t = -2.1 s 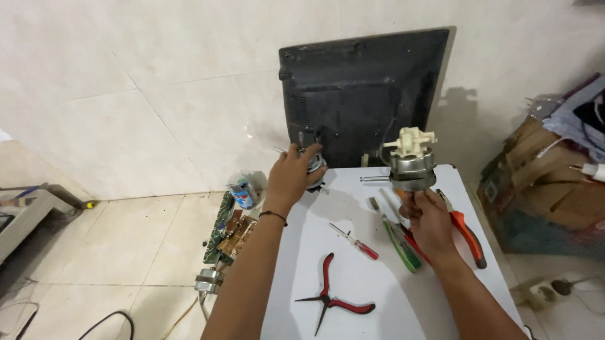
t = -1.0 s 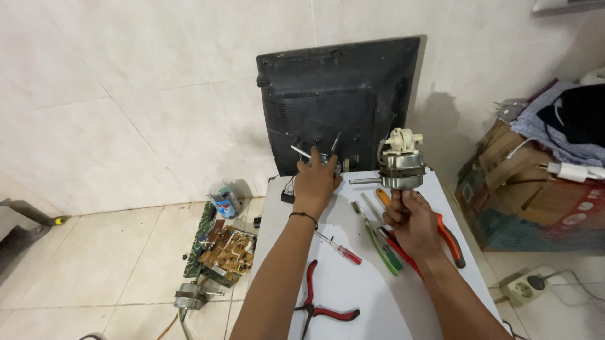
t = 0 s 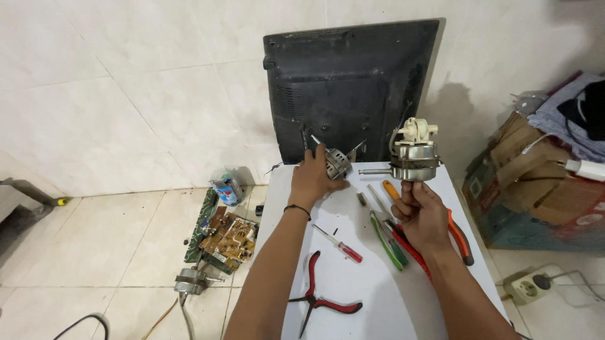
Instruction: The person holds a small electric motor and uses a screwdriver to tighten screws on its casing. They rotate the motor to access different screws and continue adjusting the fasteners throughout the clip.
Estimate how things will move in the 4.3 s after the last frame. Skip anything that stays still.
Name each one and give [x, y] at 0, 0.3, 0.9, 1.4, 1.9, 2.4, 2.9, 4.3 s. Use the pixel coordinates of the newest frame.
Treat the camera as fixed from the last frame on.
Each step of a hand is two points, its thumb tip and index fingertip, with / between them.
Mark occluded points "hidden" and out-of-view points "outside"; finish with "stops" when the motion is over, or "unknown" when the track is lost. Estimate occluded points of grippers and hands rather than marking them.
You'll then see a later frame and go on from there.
silver motor with cream plastic gearbox: [415, 156] [415, 156] [412, 157] [393, 162] [332, 196] [289, 206] stops
small red-handled screwdriver: [338, 245] [338, 245] [338, 245] [338, 245] [338, 245] [338, 245] [346, 241] [324, 232]
left hand: [345, 185]/[322, 149] [340, 188]/[318, 152] [337, 187]/[325, 150] [336, 184]/[324, 148] [343, 207]/[318, 178] [280, 198]/[275, 199] [276, 198]/[272, 190] [277, 195]/[281, 196]
right hand: [418, 179]/[407, 188] [418, 180]/[409, 187] [415, 180]/[405, 188] [403, 180]/[390, 193] [356, 215]/[364, 223] [337, 239]/[338, 239] [338, 254]/[343, 242] [329, 231]/[315, 245]

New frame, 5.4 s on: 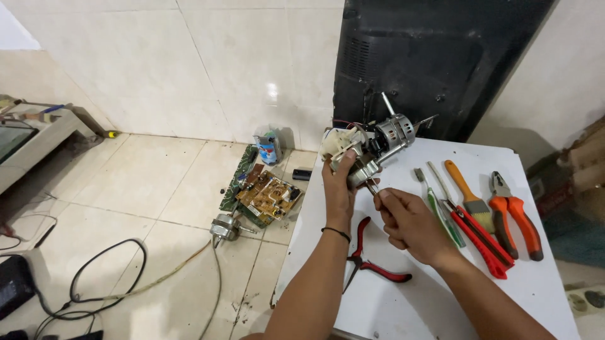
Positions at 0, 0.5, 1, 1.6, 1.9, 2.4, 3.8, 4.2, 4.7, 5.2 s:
small red-handled screwdriver: [379, 194] [390, 190] [387, 195] [391, 195] [389, 191] [392, 190] [393, 195] [389, 190] [388, 187] [392, 193]
left hand: [354, 146]/[345, 147] [362, 149]/[346, 149] [354, 146]/[340, 154] [350, 148]/[340, 157] [350, 149]/[347, 155] [355, 149]/[344, 157] [354, 143]/[334, 158] [346, 148]/[339, 157] [352, 141]/[322, 156] [355, 146]/[331, 152]
right hand: [384, 191]/[375, 212] [391, 199]/[396, 204] [393, 197]/[379, 204] [388, 201]/[383, 194] [392, 188]/[373, 186] [390, 193]/[388, 190] [398, 196]/[383, 205] [391, 196]/[385, 174] [397, 193]/[388, 189] [391, 199]/[396, 195]

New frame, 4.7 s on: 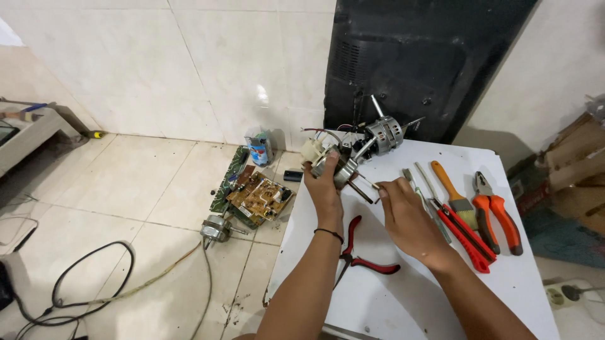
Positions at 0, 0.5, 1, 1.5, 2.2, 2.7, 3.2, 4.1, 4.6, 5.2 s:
small red-handled screwdriver: [376, 187] [381, 193] [382, 188] [376, 193] [379, 193] [380, 189] [391, 178] [373, 193] stops
left hand: [341, 141]/[312, 156] [344, 146]/[321, 152] [340, 151]/[329, 156] [337, 148]/[319, 157] [339, 150]/[326, 156] [337, 152]/[325, 157] [344, 152]/[328, 157] [334, 149]/[316, 157] [335, 150]/[324, 157] [334, 149]/[313, 160]
right hand: [385, 193]/[377, 189] [380, 198]/[385, 195] [384, 190]/[382, 192] [376, 198]/[381, 202] [380, 200]/[384, 196] [382, 196]/[379, 187] [387, 182]/[379, 182] [383, 193]/[367, 193] [384, 193]/[367, 192] [382, 191]/[360, 193]

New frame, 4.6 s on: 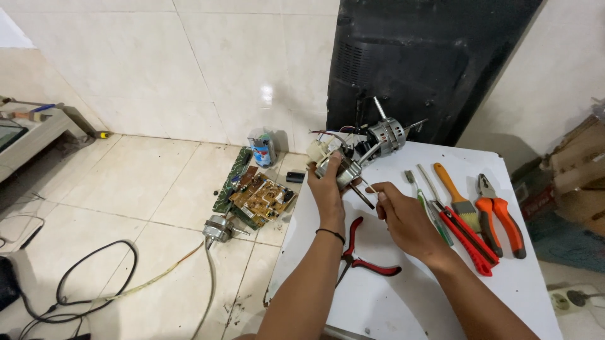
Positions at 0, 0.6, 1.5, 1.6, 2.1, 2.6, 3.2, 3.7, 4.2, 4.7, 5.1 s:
silver motor with cream plastic gearbox: [337, 165] [337, 166] [336, 166] [334, 165] [336, 166] [339, 167] [359, 167] [365, 169] [337, 170] [331, 166] [356, 164]
small red-handled screwdriver: [376, 194] [377, 196] [377, 198] [376, 195] [378, 198] [377, 197] [407, 183] [406, 183] [412, 195] [408, 202] [425, 176]
left hand: [337, 152]/[327, 158] [336, 151]/[316, 161] [337, 153]/[322, 159] [334, 152]/[319, 159] [339, 152]/[320, 160] [343, 153]/[331, 159] [381, 168]/[356, 155] [393, 173]/[363, 153] [337, 151]/[316, 159] [323, 149]/[309, 160] [364, 165]/[344, 152]
right hand: [387, 194]/[370, 194] [385, 193]/[362, 195] [371, 200]/[372, 194] [379, 193]/[370, 196] [375, 203]/[379, 201] [377, 197]/[374, 205] [388, 182]/[388, 177] [393, 184]/[390, 180] [400, 208]/[396, 200] [405, 223]/[406, 209] [407, 171]/[399, 167]

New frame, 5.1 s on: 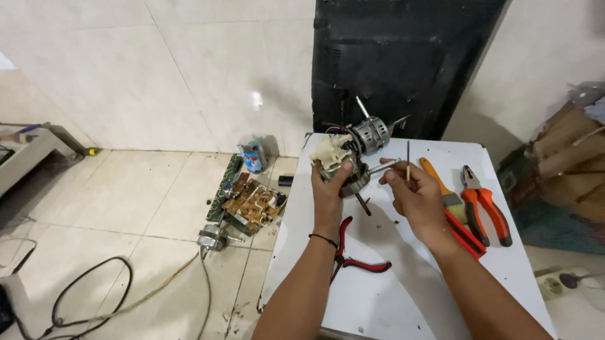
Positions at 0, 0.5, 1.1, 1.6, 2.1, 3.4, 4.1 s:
silver motor with cream plastic gearbox: [341, 167] [352, 169] [330, 172] [333, 171] stops
small red-handled screwdriver: [408, 175] [372, 191] [368, 190] [368, 196] [368, 193] stops
left hand: [348, 167]/[329, 156] [362, 162]/[348, 153] [326, 165]/[312, 159] [329, 162]/[320, 156] [343, 159]/[323, 147] [352, 164]/[334, 154] [349, 162]/[326, 147]
right hand: [390, 171]/[383, 167] [370, 196]/[360, 193] [376, 188]/[357, 191] [377, 194]/[355, 200] [365, 197]/[371, 202] [367, 199]/[373, 211] [372, 202]/[372, 199]

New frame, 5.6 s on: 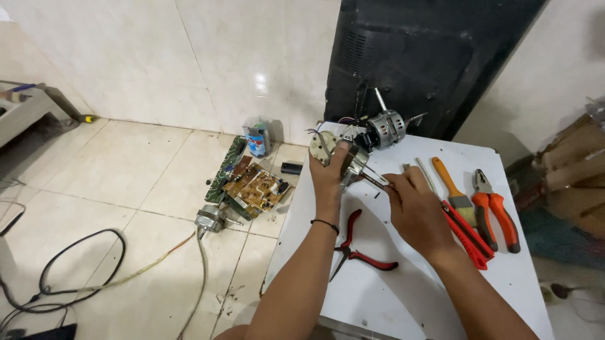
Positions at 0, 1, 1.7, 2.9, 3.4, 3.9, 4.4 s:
right hand: [388, 184]/[385, 175] [391, 184]/[390, 179] [390, 181]/[393, 179] [391, 186]/[397, 182] [393, 181]/[395, 185] [390, 186]/[394, 183] [385, 184]/[387, 184]

